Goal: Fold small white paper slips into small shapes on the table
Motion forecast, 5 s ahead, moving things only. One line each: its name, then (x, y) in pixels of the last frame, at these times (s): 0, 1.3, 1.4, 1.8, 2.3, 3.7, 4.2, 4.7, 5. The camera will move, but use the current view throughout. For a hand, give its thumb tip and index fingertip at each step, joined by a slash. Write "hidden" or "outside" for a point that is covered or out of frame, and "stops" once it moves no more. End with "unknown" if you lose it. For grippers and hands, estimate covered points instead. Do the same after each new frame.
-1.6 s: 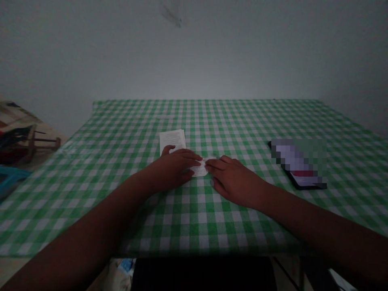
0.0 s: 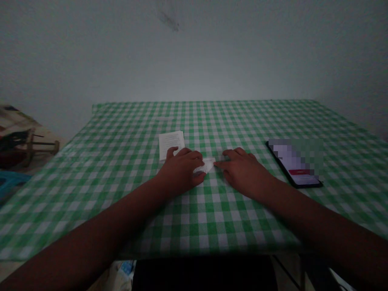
left hand: (204, 175)/(205, 169) (203, 175)/(206, 168) (203, 175)/(206, 167) (204, 175)/(204, 168) (202, 181)/(206, 168) (197, 181)/(202, 172) (197, 179)/(204, 180) (197, 186)/(206, 179) (195, 177)/(202, 175)
right hand: (224, 170)/(216, 167) (223, 169)/(206, 162) (222, 171)/(205, 166) (229, 164)/(220, 165) (227, 164)/(219, 163) (218, 179)/(205, 178) (219, 179)/(205, 179) (220, 178)/(205, 179) (221, 180)/(204, 172)

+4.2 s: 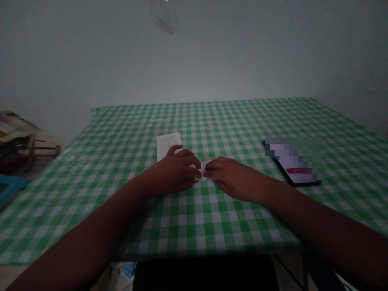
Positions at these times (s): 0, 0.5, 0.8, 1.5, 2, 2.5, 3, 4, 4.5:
left hand: (194, 180)/(201, 181) (194, 187)/(204, 180) (193, 178)/(200, 176) (191, 177)/(201, 175) (202, 174)/(200, 173) (200, 176)/(202, 164) (201, 176)/(203, 168) (198, 177)/(203, 169) (200, 177)/(206, 170)
right hand: (217, 180)/(202, 180) (217, 179)/(202, 180) (218, 181)/(201, 173) (217, 181)/(201, 170) (218, 181)/(202, 171) (219, 179)/(202, 171) (219, 180)/(201, 170) (225, 167)/(215, 166) (210, 168)/(210, 169)

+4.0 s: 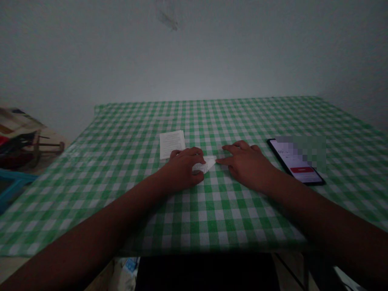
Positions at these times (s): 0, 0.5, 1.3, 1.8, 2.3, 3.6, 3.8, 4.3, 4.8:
left hand: (201, 174)/(206, 166) (202, 174)/(208, 167) (202, 176)/(208, 167) (201, 177)/(207, 166) (197, 178)/(203, 164) (199, 170)/(204, 172) (203, 168)/(206, 169) stops
right hand: (229, 164)/(217, 163) (213, 165)/(213, 166) (208, 173)/(211, 165) (222, 152)/(223, 155) (216, 171)/(206, 171) (220, 176)/(206, 175) (219, 176)/(206, 175) (220, 174)/(208, 172) (218, 176)/(206, 171)

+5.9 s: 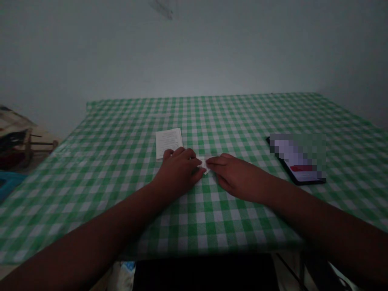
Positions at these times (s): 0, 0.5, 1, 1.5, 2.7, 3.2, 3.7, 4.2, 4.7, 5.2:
right hand: (217, 176)/(205, 170) (217, 176)/(206, 171) (217, 175)/(205, 171) (217, 175)/(205, 169) (221, 176)/(203, 175) (223, 176)/(208, 181) (219, 175)/(202, 172) (218, 175)/(202, 169) (208, 173)/(202, 173) (203, 174)/(202, 170)

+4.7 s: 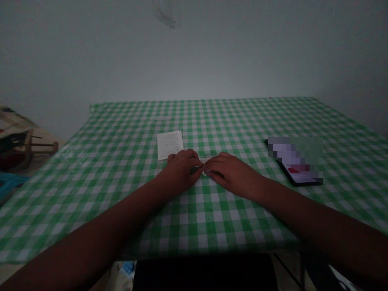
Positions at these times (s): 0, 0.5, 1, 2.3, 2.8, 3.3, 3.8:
left hand: (201, 171)/(204, 170) (201, 169)/(202, 167) (190, 162)/(194, 162) (189, 163)/(192, 161) (198, 174)/(203, 169) (202, 168)/(204, 168) (202, 166)/(203, 167)

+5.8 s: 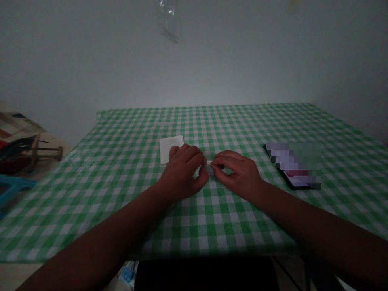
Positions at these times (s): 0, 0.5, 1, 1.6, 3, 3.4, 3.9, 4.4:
folded white paper slip: (209, 169) (207, 165) (209, 161) (210, 167) (210, 163) (208, 161) (205, 167) (212, 174)
left hand: (200, 168)/(203, 167) (200, 168)/(200, 170) (203, 166)/(205, 161) (206, 169)/(204, 173) (205, 167)/(205, 169) (204, 167)/(209, 166) (196, 170)/(203, 172) (202, 176)/(209, 176)
right hand: (216, 167)/(212, 170) (213, 169)/(210, 172) (220, 164)/(218, 165) (217, 166)/(213, 169) (230, 155)/(226, 156) (220, 167)/(214, 167) (211, 182)/(208, 183) (221, 167)/(211, 168)

